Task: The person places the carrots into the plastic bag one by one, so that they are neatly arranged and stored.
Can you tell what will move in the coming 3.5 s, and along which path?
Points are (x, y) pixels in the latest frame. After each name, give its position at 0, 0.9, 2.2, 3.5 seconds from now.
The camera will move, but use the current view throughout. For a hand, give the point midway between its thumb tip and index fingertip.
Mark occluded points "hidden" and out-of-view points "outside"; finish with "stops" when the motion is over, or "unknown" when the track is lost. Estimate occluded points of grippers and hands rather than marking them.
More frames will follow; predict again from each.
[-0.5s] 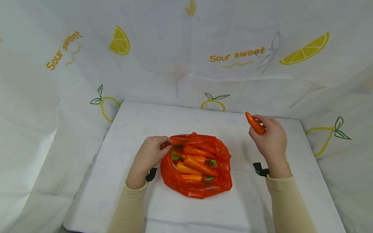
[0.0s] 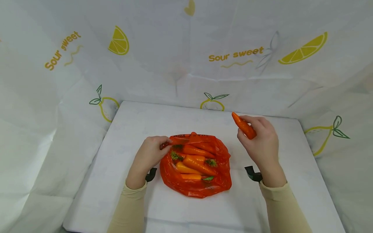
orange carrot: (244, 126) (212, 140) (182, 155) (181, 153)
right hand: (247, 124) (214, 139) (184, 156) (184, 153)

